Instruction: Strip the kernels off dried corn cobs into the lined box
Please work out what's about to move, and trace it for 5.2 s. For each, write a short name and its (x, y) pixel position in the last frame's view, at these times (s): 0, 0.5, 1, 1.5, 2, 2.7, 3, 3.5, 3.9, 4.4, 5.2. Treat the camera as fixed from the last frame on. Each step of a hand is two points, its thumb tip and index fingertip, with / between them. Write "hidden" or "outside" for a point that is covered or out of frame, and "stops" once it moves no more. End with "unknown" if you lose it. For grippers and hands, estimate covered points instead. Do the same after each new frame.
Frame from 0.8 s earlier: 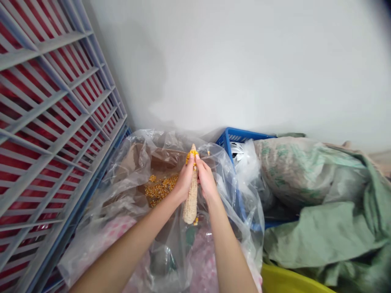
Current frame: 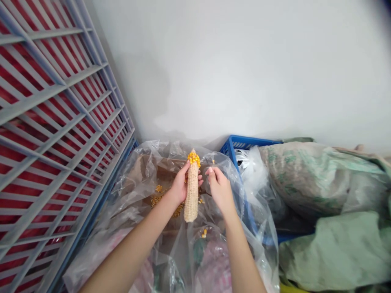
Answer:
dried corn cob: (192, 186) (190, 187) (190, 187) (190, 187) (189, 188) (185, 194) (188, 197) (185, 186) (187, 186) (190, 190) (193, 192)
small green-handled pick tool: (211, 168) (217, 177) (226, 180) (225, 182) (224, 182) (211, 184) (202, 181) (210, 176) stops
left hand: (190, 162)/(198, 169) (192, 160)/(200, 171) (196, 160)/(201, 175) (196, 161)/(202, 173) (199, 164)/(202, 169) (196, 167)/(197, 171) (193, 167)/(197, 173) (192, 161)/(195, 166) (203, 168)/(195, 166) (197, 164)/(195, 170) (201, 167)/(200, 171)
right hand: (211, 169)/(203, 174) (211, 173)/(207, 179) (218, 175)/(215, 185) (218, 176)/(216, 187) (218, 178)/(216, 188) (207, 178)/(203, 186) (203, 178)/(198, 183) (207, 173)/(204, 181) (210, 172)/(206, 179) (210, 170)/(205, 178) (207, 170)/(203, 179)

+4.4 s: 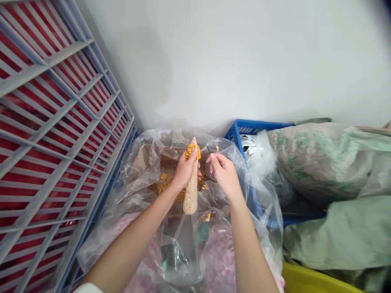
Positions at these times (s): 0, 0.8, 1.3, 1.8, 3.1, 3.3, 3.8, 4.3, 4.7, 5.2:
left hand: (198, 149)/(197, 156) (203, 152)/(202, 157) (208, 155)/(201, 154) (199, 150)/(201, 158) (204, 153)/(203, 159) (204, 155)/(201, 160) (201, 151)/(202, 160) (199, 149)/(202, 160) (204, 156)/(198, 155) (198, 152)/(196, 154)

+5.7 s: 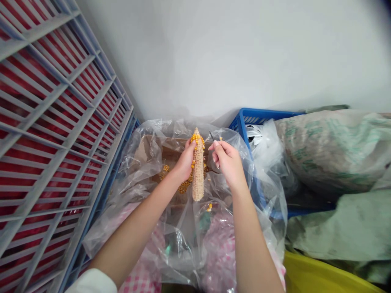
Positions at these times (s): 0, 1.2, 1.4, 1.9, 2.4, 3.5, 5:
dried corn cob: (198, 166) (202, 169) (206, 169) (201, 158) (192, 159) (204, 150) (214, 158)
small green-handled pick tool: (214, 142) (212, 142) (220, 141) (212, 157) (204, 162) hidden hidden
left hand: (197, 142)/(198, 141) (197, 142)/(205, 148) (194, 141)/(204, 146) (188, 135)/(192, 138) (179, 132)/(186, 137) outside/(160, 263) unknown
right hand: (215, 142)/(210, 151) (213, 142)/(209, 152) (218, 142)/(214, 150) (198, 160)/(212, 161) (190, 169)/(200, 160) (204, 157)/(204, 158) (216, 165)/(216, 168)

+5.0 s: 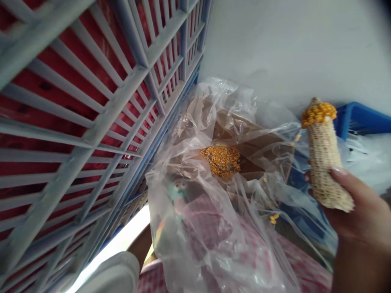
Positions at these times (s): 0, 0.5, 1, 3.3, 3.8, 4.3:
dried corn cob: (325, 156) (325, 148) (384, 157) (281, 147) (291, 144) (288, 155)
right hand: (326, 169)/(316, 170) (328, 161)/(313, 162) outside/(357, 167) unknown

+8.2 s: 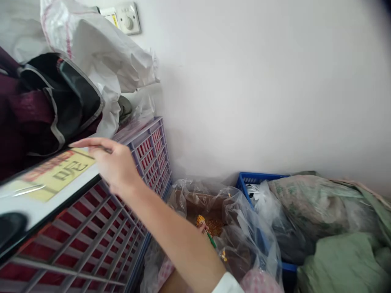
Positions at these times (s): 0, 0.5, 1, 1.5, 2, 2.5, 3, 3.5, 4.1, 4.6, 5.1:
dried corn cob: hidden hidden hidden (210, 207) (215, 213) (220, 218) stops

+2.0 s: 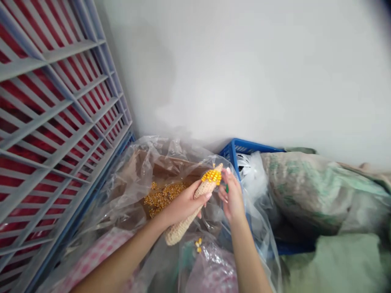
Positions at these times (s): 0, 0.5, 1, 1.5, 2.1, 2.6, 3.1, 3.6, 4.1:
dried corn cob: (193, 207) (199, 212) (201, 214) stops
small green-handled pick tool: (227, 186) (228, 177) (227, 178) (228, 179) (227, 177) (226, 175) (223, 175) stops
left hand: (212, 194)/(211, 186) (209, 187)/(212, 203) (214, 184)/(215, 198) (214, 187)/(217, 197) (212, 183)/(217, 195) (213, 186)/(217, 195) (207, 180)/(216, 196) stops
right hand: (226, 170)/(219, 174) (221, 171)/(216, 177) (220, 173)/(215, 178) (221, 172)/(216, 176) (219, 172)/(214, 176) (220, 172)/(215, 176) (216, 172)/(211, 177) stops

